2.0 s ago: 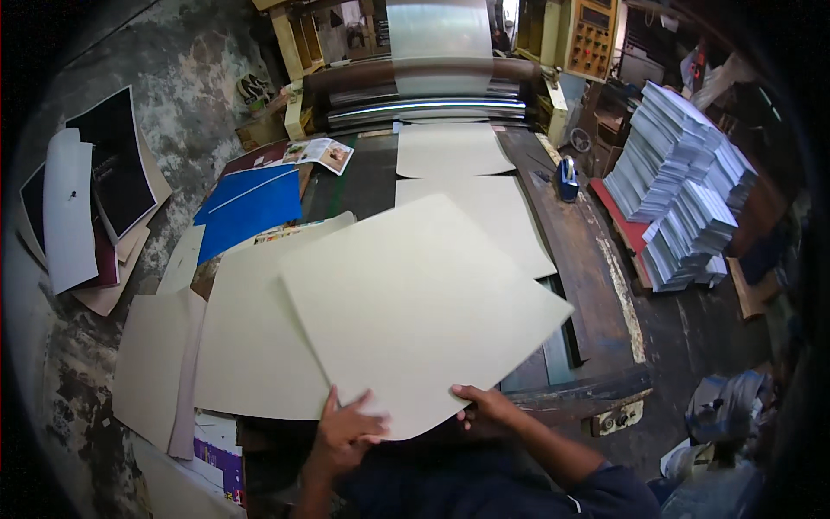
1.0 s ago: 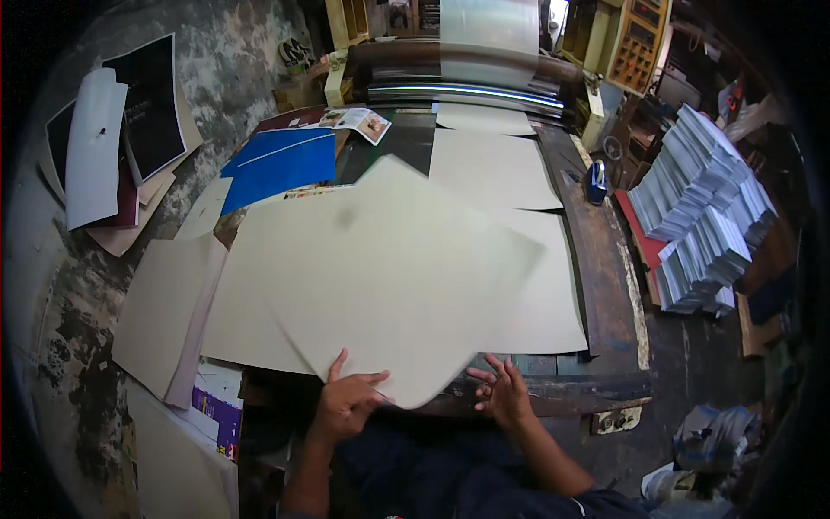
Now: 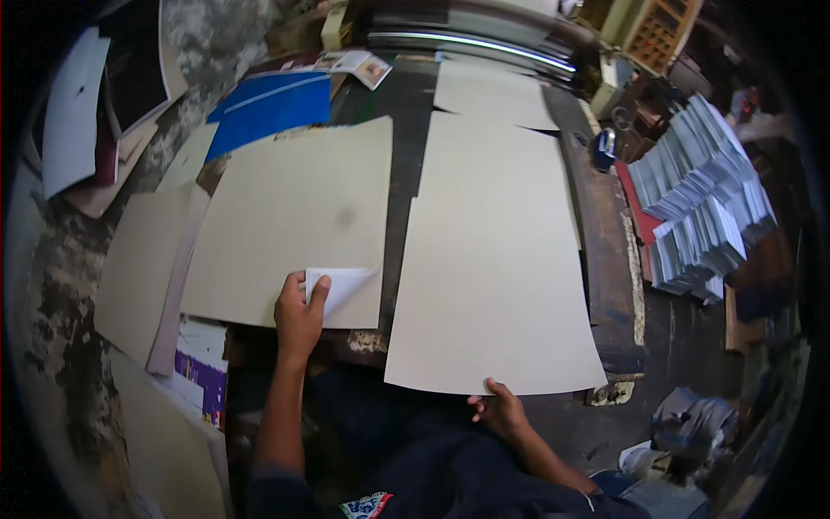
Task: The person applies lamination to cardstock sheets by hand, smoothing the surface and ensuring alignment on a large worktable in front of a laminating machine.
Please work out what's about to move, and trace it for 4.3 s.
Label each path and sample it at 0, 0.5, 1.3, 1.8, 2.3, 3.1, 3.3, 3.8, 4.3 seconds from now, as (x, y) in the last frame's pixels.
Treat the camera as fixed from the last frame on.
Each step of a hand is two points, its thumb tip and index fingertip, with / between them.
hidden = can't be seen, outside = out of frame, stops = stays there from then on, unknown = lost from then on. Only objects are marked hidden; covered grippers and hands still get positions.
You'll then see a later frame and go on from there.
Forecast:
cream cardstock sheet: (493, 292) (535, 355) (549, 241) (536, 112) stops
cream cardstock sheet: (298, 223) (293, 244) (298, 229) (302, 215) (504, 288) (509, 249) (505, 240) (575, 93) (575, 93)
cream cardstock sheet: hidden hidden hidden hidden (297, 222) (288, 224) (272, 225) (489, 272) (518, 330)
left hand: (323, 278)/(311, 278) (344, 315)/(320, 300) (318, 314)/(318, 314) (304, 314)/(318, 319) (366, 350)/(351, 306) (310, 301)/(324, 304) (293, 311)/(313, 309) (390, 365)/(381, 335) (356, 341)/(347, 312)
right hand: (492, 378)/(476, 385) (489, 373)/(471, 377) (500, 292)/(481, 295) (496, 285)/(480, 280) (492, 355)/(477, 359) (506, 314)/(486, 316) (512, 316)/(494, 314) (509, 346)/(496, 350) (496, 403)/(476, 407)

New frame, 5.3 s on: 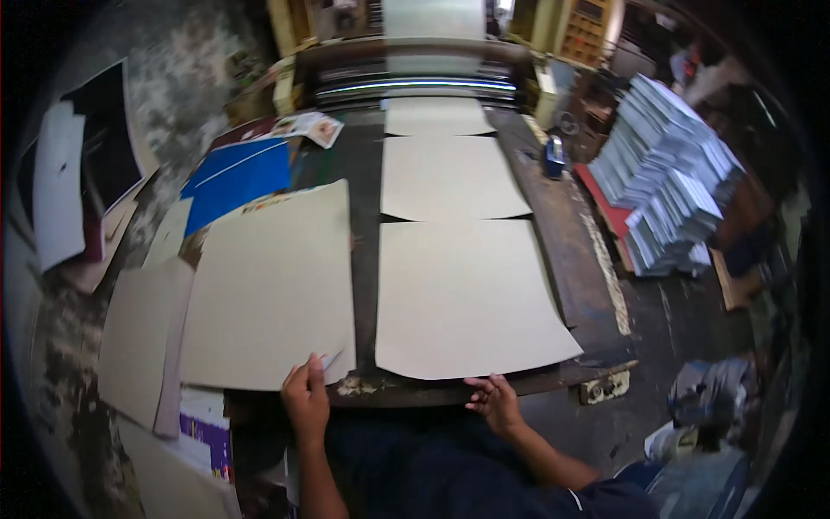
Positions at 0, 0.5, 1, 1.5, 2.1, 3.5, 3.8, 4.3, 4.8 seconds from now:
cream cardstock sheet: (467, 296) (445, 116) stops
cream cardstock sheet: (272, 288) (266, 272) (447, 264) (491, 325) (493, 290) (467, 210) (431, 121) stops
cream cardstock sheet: hidden hidden (322, 270) (322, 270) (322, 270) (309, 251) (286, 247) (435, 277) (451, 287)
left hand: (317, 362)/(321, 362) (295, 356)/(301, 349) (410, 393)/(400, 391) (397, 406)/(396, 404) (404, 358)/(400, 345) (326, 373)/(324, 367) (289, 377)/(294, 368) (358, 396)/(349, 358) (336, 370)/(331, 359)
right hand: (501, 373)/(482, 375) (474, 404)/(485, 395) (475, 412)/(483, 408) (531, 449)/(524, 447) (538, 452)/(533, 446) (456, 198)/(470, 187) (487, 196)/(498, 194) (466, 365)/(457, 376) (475, 353)/(463, 364)

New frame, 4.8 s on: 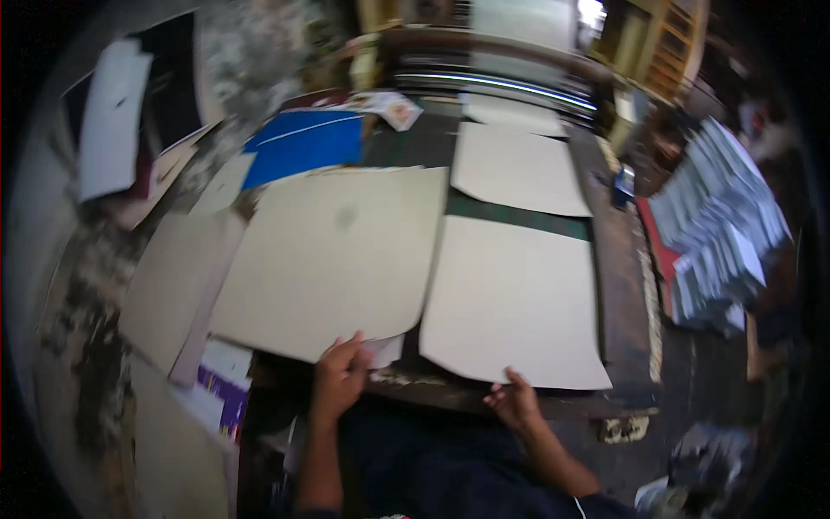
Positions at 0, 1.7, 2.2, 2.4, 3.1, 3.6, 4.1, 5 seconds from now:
cream cardstock sheet: (512, 298) (522, 195) stops
cream cardstock sheet: (335, 259) (523, 319) (558, 118) stops
cream cardstock sheet: hidden (330, 266) (331, 270) (338, 267) (333, 266) (499, 306) (535, 320) (592, 125)
cream cardstock sheet: hidden hidden hidden hidden hidden (306, 271) (325, 259) (399, 273)
left hand: (377, 357)/(373, 344) (382, 363)/(373, 340) (387, 365)/(372, 334) (380, 347)/(360, 319) (367, 355)/(360, 344) (412, 395)/(403, 387) (370, 366)/(364, 345) (379, 392)/(383, 401)
right hand: (513, 366)/(498, 375) (520, 382)/(495, 387) (533, 371)/(526, 361) (533, 375)/(522, 363) (526, 369)/(508, 361) (515, 368)/(499, 371) (500, 379)/(487, 381) (533, 316)/(497, 308)

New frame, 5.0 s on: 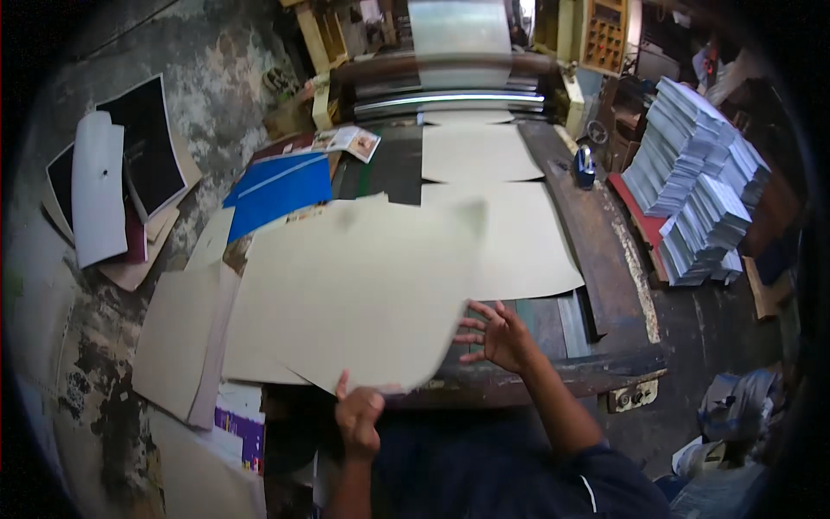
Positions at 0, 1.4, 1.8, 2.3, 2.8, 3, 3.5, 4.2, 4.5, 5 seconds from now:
cream cardstock sheet: (350, 296) (493, 347) (492, 217) (492, 205) (500, 169) stops
cream cardstock sheet: hidden (505, 287) (506, 261) (505, 257) (512, 292) (501, 326) (504, 234) (494, 213) (488, 190) (488, 190)
cream cardstock sheet: hidden (506, 284) (507, 256) (507, 247) (507, 239) (511, 251) (521, 290) (514, 277) (518, 286) (512, 298)
cream cardstock sheet: (363, 292) (507, 279) (508, 249) (508, 244) (507, 238) (512, 248) (522, 288) (513, 278) (509, 273) (514, 307)
left hand: (370, 400)/(377, 409) (411, 278)/(434, 292) (408, 246)/(431, 256) (412, 246)/(435, 257) (419, 243)/(439, 257) (418, 255)/(440, 272) (415, 316)/(439, 333) (401, 299)/(429, 309) (408, 293)/(430, 309) (411, 354)/(429, 368)
right hand: (499, 305)/(468, 307) (500, 379)/(484, 388) (497, 327)/(484, 334) (498, 315)/(486, 311) (516, 330)/(501, 335) (498, 348)/(486, 359) (471, 419)/(471, 407) (493, 349)/(485, 344) (506, 383)/(492, 368) (500, 416)/(486, 421)

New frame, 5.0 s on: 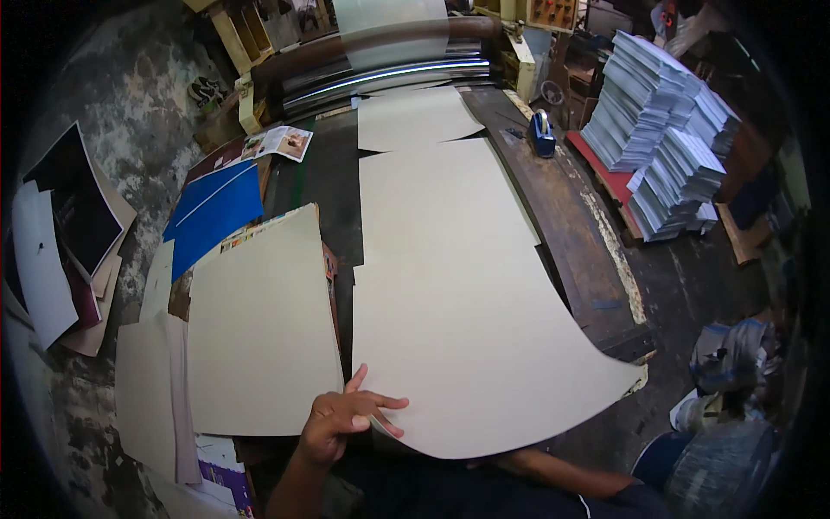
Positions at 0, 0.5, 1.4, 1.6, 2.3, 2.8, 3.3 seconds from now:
cream cardstock sheet: (473, 344) (426, 298) (343, 290) stops
cream cardstock sheet: (477, 353) (475, 390) (449, 321) (449, 337) (470, 368) (466, 344) (458, 275)
left hand: (360, 421)/(386, 426) (365, 459)/(394, 456) outside outside (345, 416)/(321, 400) (319, 399)/(308, 387) (324, 431)/(321, 421)
right hand: (483, 432)/(470, 435) (489, 429)/(477, 433) (498, 379)/(489, 386) (501, 399)/(490, 407) (512, 435)/(498, 444) (504, 410)/(491, 421) (486, 325)/(471, 337)

